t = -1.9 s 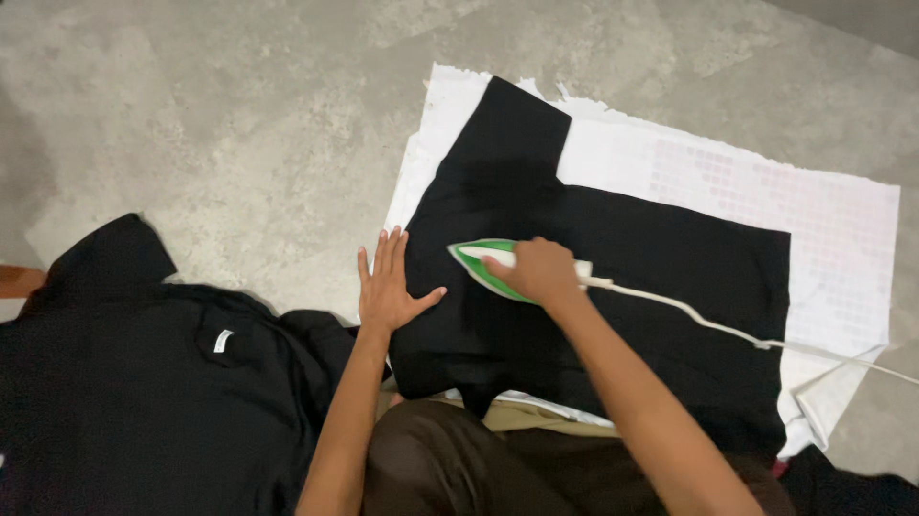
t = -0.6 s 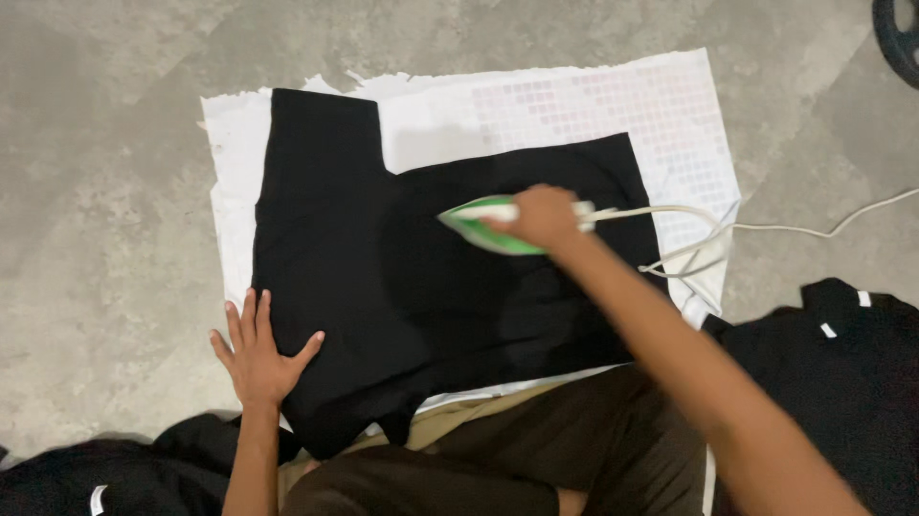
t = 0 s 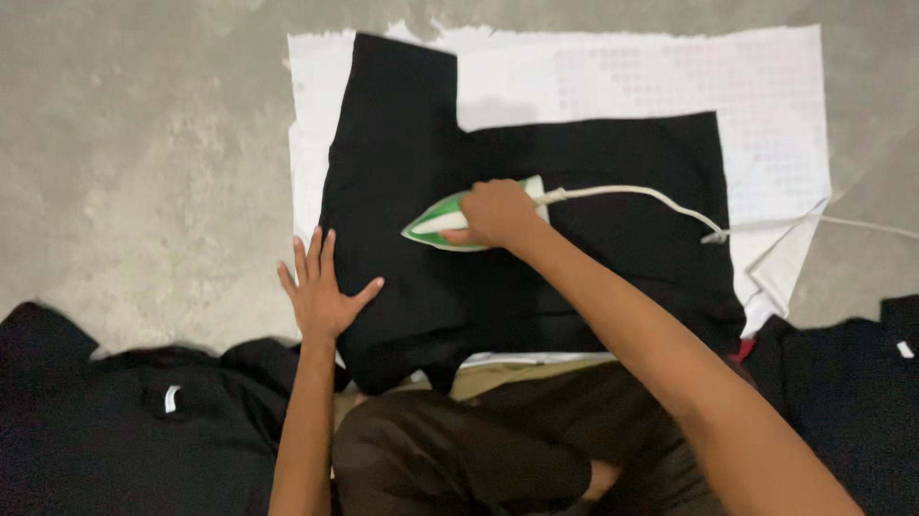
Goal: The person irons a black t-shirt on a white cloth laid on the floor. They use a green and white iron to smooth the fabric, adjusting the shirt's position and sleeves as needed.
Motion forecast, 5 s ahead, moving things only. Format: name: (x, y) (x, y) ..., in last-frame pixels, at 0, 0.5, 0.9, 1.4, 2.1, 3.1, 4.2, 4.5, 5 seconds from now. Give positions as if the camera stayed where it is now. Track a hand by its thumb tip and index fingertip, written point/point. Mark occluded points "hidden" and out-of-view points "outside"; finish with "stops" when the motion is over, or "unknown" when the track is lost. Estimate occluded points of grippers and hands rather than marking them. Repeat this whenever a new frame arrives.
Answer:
green and white iron: (474, 219) (622, 236) (430, 236) (435, 236) (598, 224) (592, 186) (540, 190) (412, 209) (414, 232)
left hand: (384, 283)/(333, 232) (385, 285)/(332, 236) (384, 291)/(318, 235) (388, 296)/(330, 237) (391, 291)/(334, 234) (391, 286)/(331, 233) (381, 289)/(335, 238) (378, 285)/(344, 245) (383, 291)/(305, 237)
right hand: (441, 238)/(477, 219) (602, 245)/(632, 236) (386, 248)/(428, 231) (392, 256)/(423, 236) (574, 232)/(606, 223) (566, 190)/(601, 183) (513, 195)/(544, 179) (376, 215)/(414, 198) (380, 251)/(410, 225)

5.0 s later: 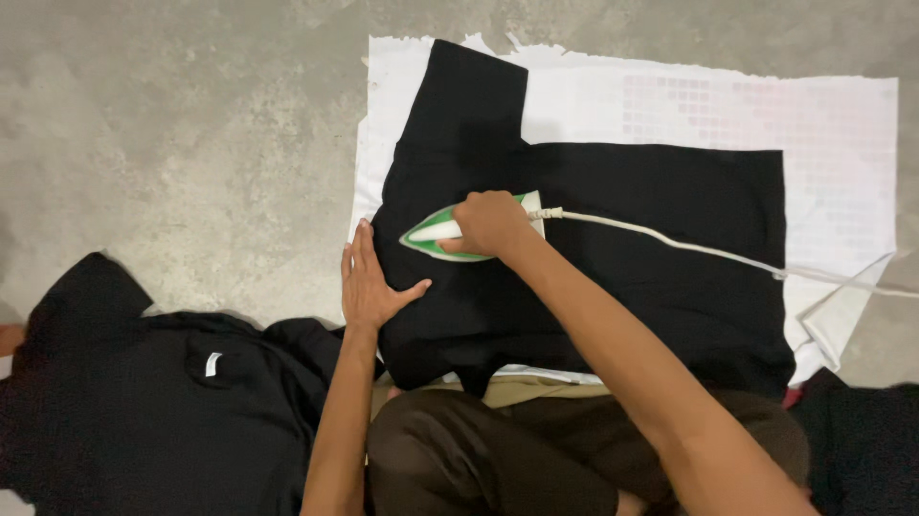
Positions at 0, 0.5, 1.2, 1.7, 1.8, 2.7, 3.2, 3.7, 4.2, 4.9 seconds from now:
green and white iron: (471, 231) (475, 228) (674, 211) (676, 230) (739, 244) (872, 260) (862, 263) (896, 267) (917, 261) (907, 268)
black t-shirt: (572, 258) (572, 258) (572, 258) (572, 258) (572, 258) (578, 260) (578, 260) (539, 254) (588, 234) (566, 247)
left hand: (433, 285)/(367, 222) (431, 288)/(386, 224) (437, 283)/(390, 224) (434, 285)/(388, 224) (432, 285)/(388, 224) (381, 221)/(375, 216) (389, 223)/(382, 215) (361, 136)/(353, 142) (700, 170)/(719, 154) (799, 165)/(789, 168)
right hand: (437, 245)/(467, 224) (438, 239)/(466, 222) (646, 206)/(682, 216) (651, 229)/(685, 236) (719, 237)/(749, 249) (899, 273)/outside outside/(886, 284) outside outside outside

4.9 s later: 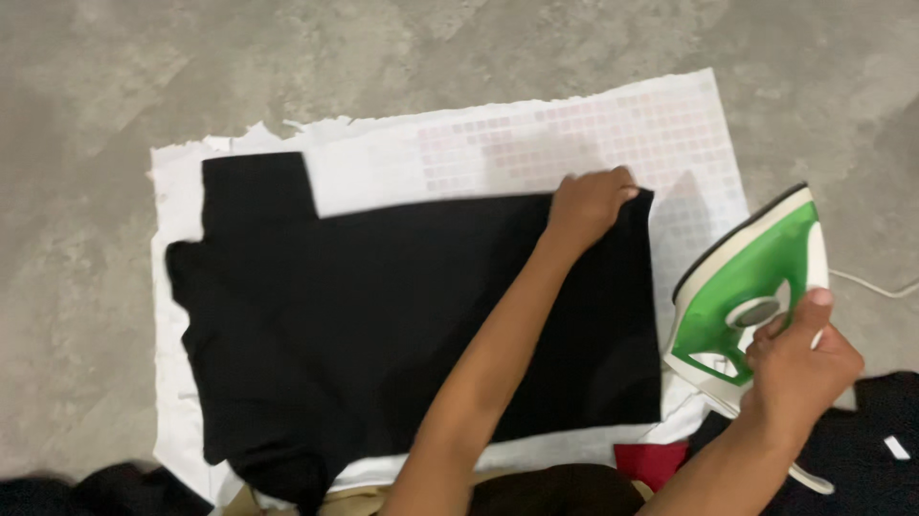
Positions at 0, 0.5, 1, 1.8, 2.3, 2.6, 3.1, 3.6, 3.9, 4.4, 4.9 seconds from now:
green and white iron: (750, 301) (743, 308) (765, 304) (704, 296) (664, 296) (581, 316) (481, 361) (508, 353) (494, 363) (447, 382) (392, 398)
black t-shirt: (409, 327) (421, 321) (413, 318) (398, 298) (423, 287) (423, 287) (431, 281) (425, 283) (424, 285) (424, 285) (429, 278)
left hand: (630, 191)/(624, 196) (279, 202)/(272, 185) (179, 217)/(179, 222) (605, 160)/(600, 153) (375, 293)/(369, 270) (243, 365)/(199, 348) (223, 348)/(214, 342) (234, 291)/(237, 302) (240, 317)/(232, 292) (222, 454)/(221, 443) (291, 381)/(296, 381)
right hand: (820, 290)/(778, 342) (817, 290)/(779, 338) (801, 307)/(805, 305) (764, 275)/(733, 326) (714, 273)/(703, 336) (598, 282)/(622, 338) (496, 349)/(518, 389) (526, 336)/(551, 383) (514, 345)/(546, 396) (458, 363)/(496, 409) (399, 380)/(424, 412)

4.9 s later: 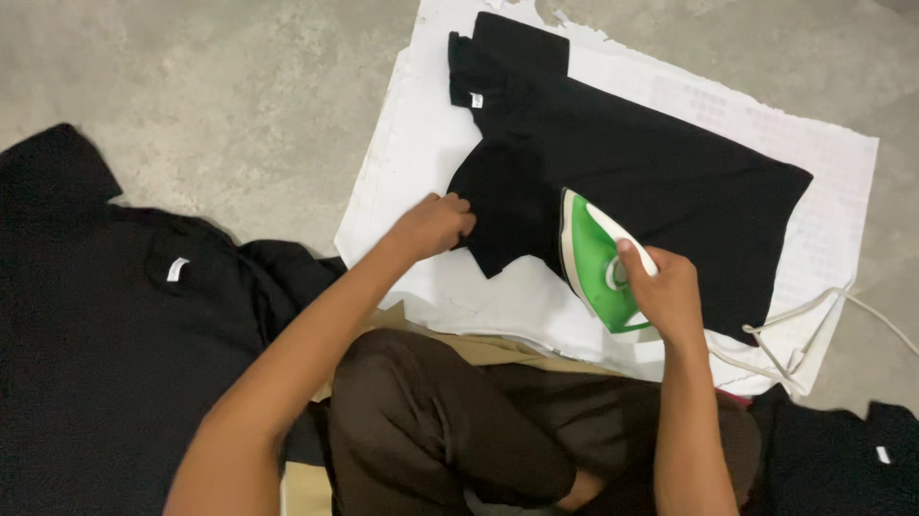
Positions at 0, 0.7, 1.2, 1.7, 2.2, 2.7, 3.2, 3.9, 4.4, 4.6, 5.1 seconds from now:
green and white iron: (606, 264) (514, 231) (494, 232) (490, 218) (491, 217) (478, 236) (462, 266) (480, 284) (472, 261) (485, 230) (483, 221)
left hand: (454, 234)/(459, 234) (450, 250)/(431, 220) (447, 238)/(436, 218) (445, 270)/(439, 223) (458, 288)/(434, 215) (436, 266)/(391, 196) (377, 229)/(375, 187) (396, 234)/(406, 213) (422, 279)/(421, 271) (422, 278)/(418, 271) (419, 278)/(412, 274)
right hand: (627, 249)/(633, 283) (516, 215)/(532, 233) (492, 208)/(513, 225) (486, 189)/(509, 209) (486, 184)/(510, 202) (460, 214)/(494, 220) (433, 265)/(465, 254) (450, 275)/(485, 272) (455, 238)/(490, 250) (466, 200)/(498, 215) (468, 191)/(496, 206)

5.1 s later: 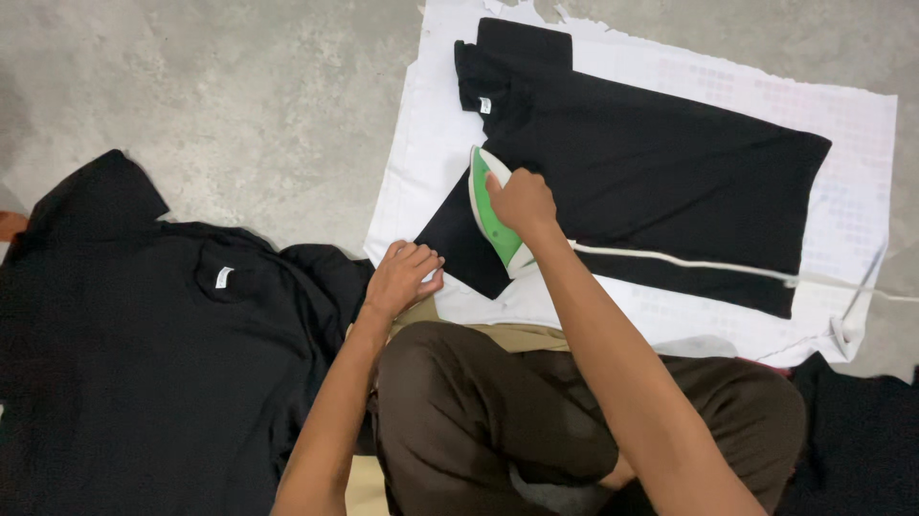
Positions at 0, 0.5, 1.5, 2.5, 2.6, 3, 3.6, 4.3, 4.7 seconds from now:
green and white iron: (501, 209) (496, 208) (866, 247) (634, 258) (598, 245) (512, 215) (494, 209) (737, 285) (545, 230)
black t-shirt: (635, 181) (635, 181) (601, 185) (614, 190) stops
left hand: (442, 270)/(436, 266) (439, 270)/(433, 269) (658, 307)/(682, 295) (473, 247)/(470, 164) (461, 256)/(455, 166) (456, 253)/(430, 156) (432, 254)/(428, 151) (467, 256)/(456, 162) (476, 275)/(456, 178)
right hand: (485, 181)/(512, 195) (477, 183)/(505, 193) (878, 222)/(893, 265) (612, 250)/(638, 250) (573, 245)/(599, 241) (484, 205)/(520, 204) (462, 210)/(490, 201) (712, 284)/(738, 286) (510, 231)/(538, 225)

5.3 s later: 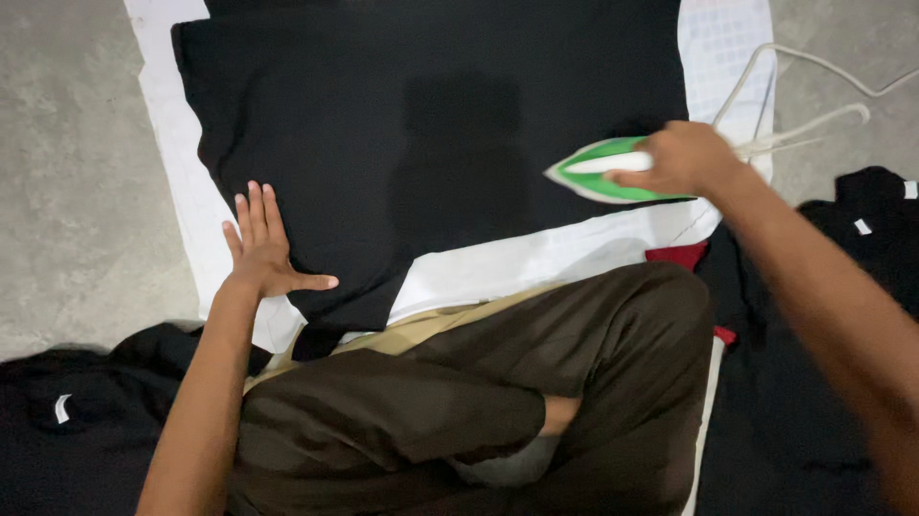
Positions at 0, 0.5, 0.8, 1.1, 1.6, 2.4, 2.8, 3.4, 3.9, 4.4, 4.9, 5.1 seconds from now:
green and white iron: (632, 171) (417, 179) (577, 134) (559, 138) (432, 156) (324, 179) (326, 174) (567, 141) (344, 170) (642, 103) (387, 147) (473, 119)
left hand: (338, 294)/(267, 188) (338, 292)/(269, 187) (339, 287)/(263, 190) (339, 290)/(265, 190) (337, 291)/(270, 187) (287, 249)/(214, 161) (309, 252)/(214, 159) (316, 247)/(255, 150) (320, 248)/(250, 153) (316, 258)/(246, 156) stops
right hand: (606, 180)/(640, 171) (369, 187)/(408, 172) (541, 126)/(588, 125) (519, 139)/(571, 134) (392, 165)/(412, 146) (271, 191)/(326, 167) (273, 190)/(326, 161) (535, 136)/(594, 129) (305, 188)/(356, 155) (616, 87)/(661, 89) (344, 170)/(374, 145) (436, 135)/(470, 115)

